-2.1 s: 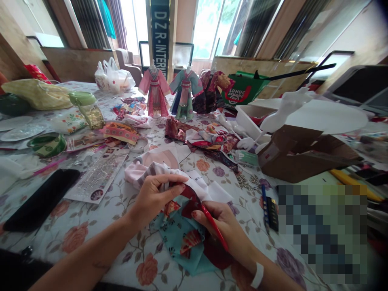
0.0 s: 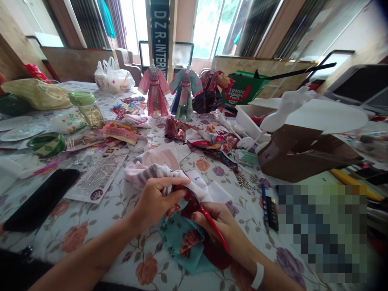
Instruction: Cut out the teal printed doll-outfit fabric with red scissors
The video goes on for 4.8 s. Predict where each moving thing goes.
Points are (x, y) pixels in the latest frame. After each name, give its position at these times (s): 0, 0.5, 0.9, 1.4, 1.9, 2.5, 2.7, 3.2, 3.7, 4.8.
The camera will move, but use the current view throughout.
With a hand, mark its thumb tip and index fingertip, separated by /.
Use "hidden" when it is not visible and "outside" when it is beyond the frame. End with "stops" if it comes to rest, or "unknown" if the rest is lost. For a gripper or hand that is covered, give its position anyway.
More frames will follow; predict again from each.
left hand: (185, 191)/(190, 181) (186, 190)/(190, 181) (185, 188)/(188, 176) (185, 191)/(190, 179) (187, 192)/(190, 180) (186, 191)/(189, 178) (184, 187)/(188, 175) (185, 186)/(186, 179) (182, 183)/(188, 177) (184, 189)/(188, 177)

